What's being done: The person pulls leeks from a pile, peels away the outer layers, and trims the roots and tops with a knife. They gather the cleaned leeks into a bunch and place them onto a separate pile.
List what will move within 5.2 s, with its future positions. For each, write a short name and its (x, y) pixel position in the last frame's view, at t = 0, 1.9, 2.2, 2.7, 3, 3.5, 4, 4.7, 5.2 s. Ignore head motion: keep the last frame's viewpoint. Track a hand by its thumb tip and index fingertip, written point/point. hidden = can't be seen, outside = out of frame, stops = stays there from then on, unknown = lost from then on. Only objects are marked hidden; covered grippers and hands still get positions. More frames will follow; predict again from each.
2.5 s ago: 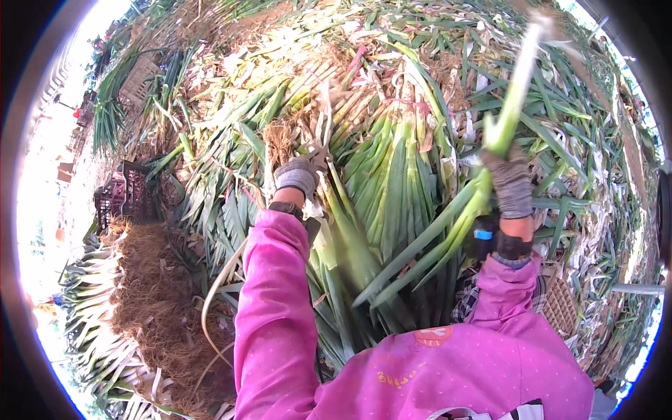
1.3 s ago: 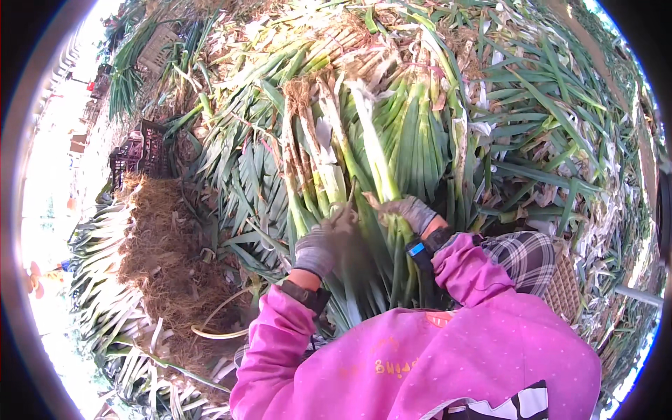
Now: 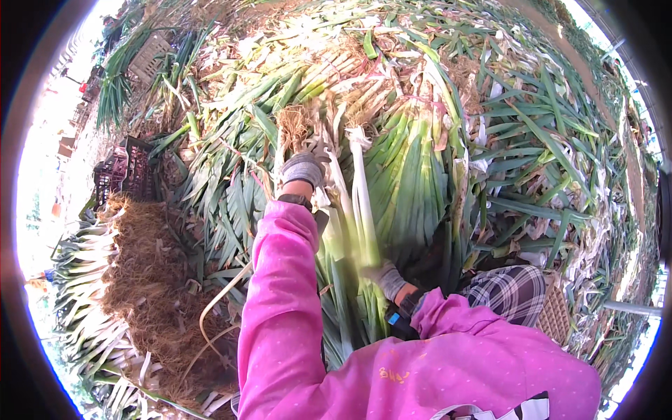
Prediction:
bunch of leeks: (366, 241) (369, 255) (355, 247) (354, 246) (349, 245) (347, 244) (373, 251) (374, 264) (355, 258)
left hand: (322, 168)/(319, 149) (327, 301)/(311, 289) (326, 291)/(311, 280) (315, 246)/(302, 235) (307, 193)/(314, 188) (305, 196)/(296, 178) (312, 279)/(307, 259) (315, 307)/(299, 294) (313, 289)/(296, 278)
right hand: (359, 267)/(360, 261) (365, 271)/(361, 269) (348, 264)/(347, 260) (348, 260)/(349, 259) (342, 262)/(343, 260) (341, 266)/(342, 258) (382, 266)/(379, 260) (376, 266)/(364, 265) (356, 263)/(354, 265)

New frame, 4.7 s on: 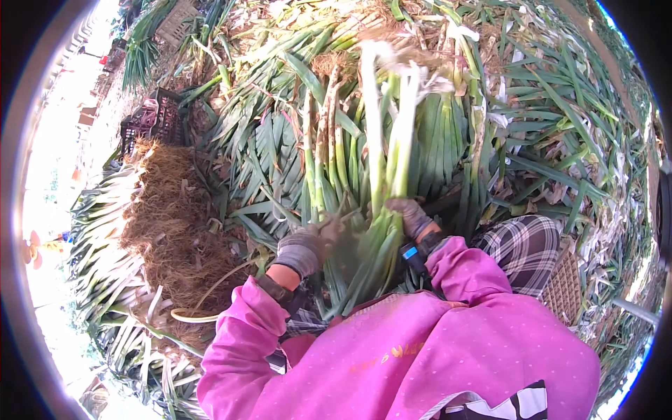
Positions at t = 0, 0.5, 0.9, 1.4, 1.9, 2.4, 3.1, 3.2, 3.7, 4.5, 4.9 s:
bunch of leeks: (386, 199) (369, 194) (375, 192) (359, 190) (350, 183) (379, 201) (380, 209) (380, 209) (357, 234) (382, 229) (406, 247)
left hand: (327, 238)/(312, 227) (326, 221)/(311, 211) (328, 152)/(323, 136) (324, 114)/(329, 106) (294, 207)/(289, 186) (320, 237)/(320, 230) (407, 217)/(392, 178) (406, 219)/(391, 182) (386, 235)/(372, 210) (404, 245)/(394, 221) (419, 256)/(407, 225)
right hand: (389, 200)/(377, 201) (369, 199)/(367, 202) (380, 201)/(370, 202) (363, 201)/(359, 201) (358, 184)/(354, 190) (394, 209)/(384, 214) (380, 267)/(374, 229) (381, 263)/(372, 226) (412, 251)/(428, 207) unknown

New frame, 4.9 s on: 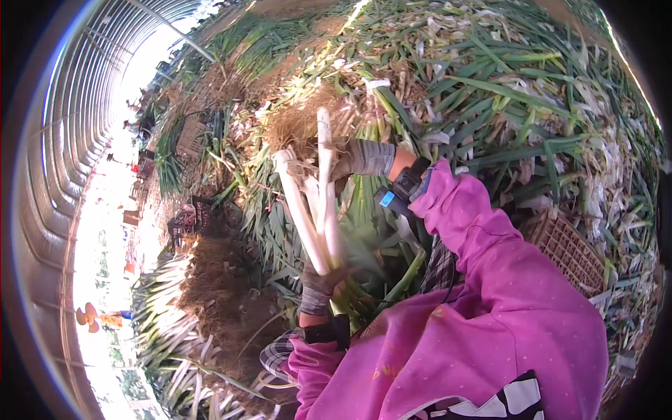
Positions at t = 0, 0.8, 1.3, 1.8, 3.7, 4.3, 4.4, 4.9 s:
bunch of leeks: (326, 257) (334, 257) (174, 294) (165, 371) hidden hidden hidden hidden
left hand: (349, 265)/(338, 247) (351, 264)/(337, 247) (120, 294)/(113, 273) (129, 390)/(111, 358) unknown
right hand: (334, 167)/(318, 148) (512, 14)/(522, 6) (333, 271)/(318, 253) (254, 285)/(236, 284) (318, 181)/(310, 167) (365, 184)/(367, 166) (362, 213)/(365, 200) (324, 252)/(325, 250)

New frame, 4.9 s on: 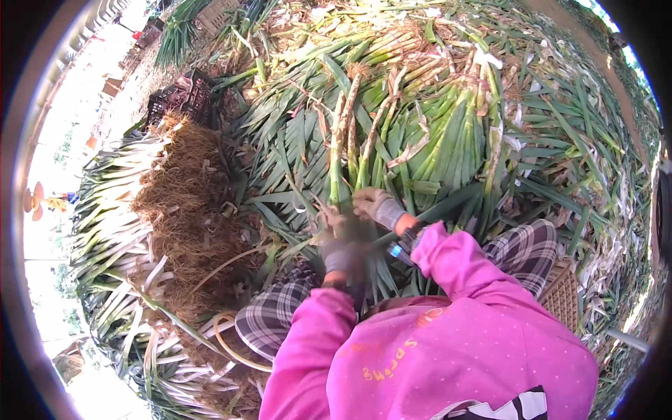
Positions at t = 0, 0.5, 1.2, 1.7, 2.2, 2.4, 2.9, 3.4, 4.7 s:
bunch of leeks: (364, 168) (364, 168) (417, 198) (424, 191) (416, 188) (412, 185) (463, 165) (388, 190) (383, 184)
left hand: (352, 233)/(333, 212) (365, 235)/(356, 213) (401, 296)/(397, 263) (409, 252)/(402, 230) (394, 150)/(390, 138) (387, 133)/(393, 121) (334, 243)/(337, 219) (337, 223)/(337, 205) (375, 135)/(381, 126)
right hand: (357, 200)/(355, 196) (356, 199)/(370, 193) (404, 209)/(417, 201) (404, 218)/(416, 209) (406, 226)/(416, 216) (402, 228)/(410, 221) (448, 172)/(444, 171) (373, 199)/(376, 198) (374, 202)/(380, 197)

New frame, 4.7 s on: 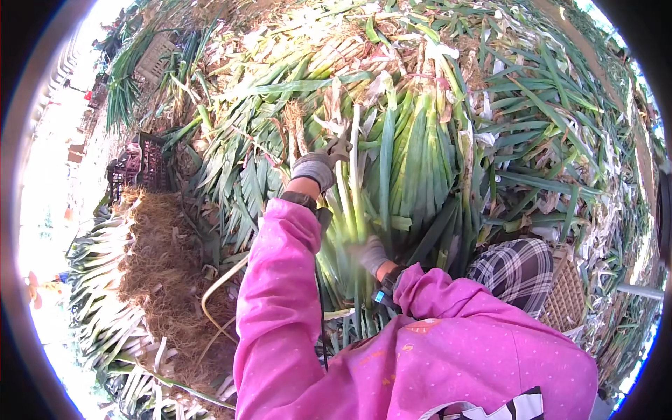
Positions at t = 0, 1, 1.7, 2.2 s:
bunch of leeks: (357, 220) (344, 228) (342, 221) (353, 220)
left hand: (336, 176)/(341, 161) (300, 298)/(309, 280) (296, 208)/(301, 191) (305, 191)/(309, 173)
right hand: (352, 239)/(357, 229) (337, 249)/(338, 243) (339, 239)/(351, 234) (349, 234)/(359, 233)

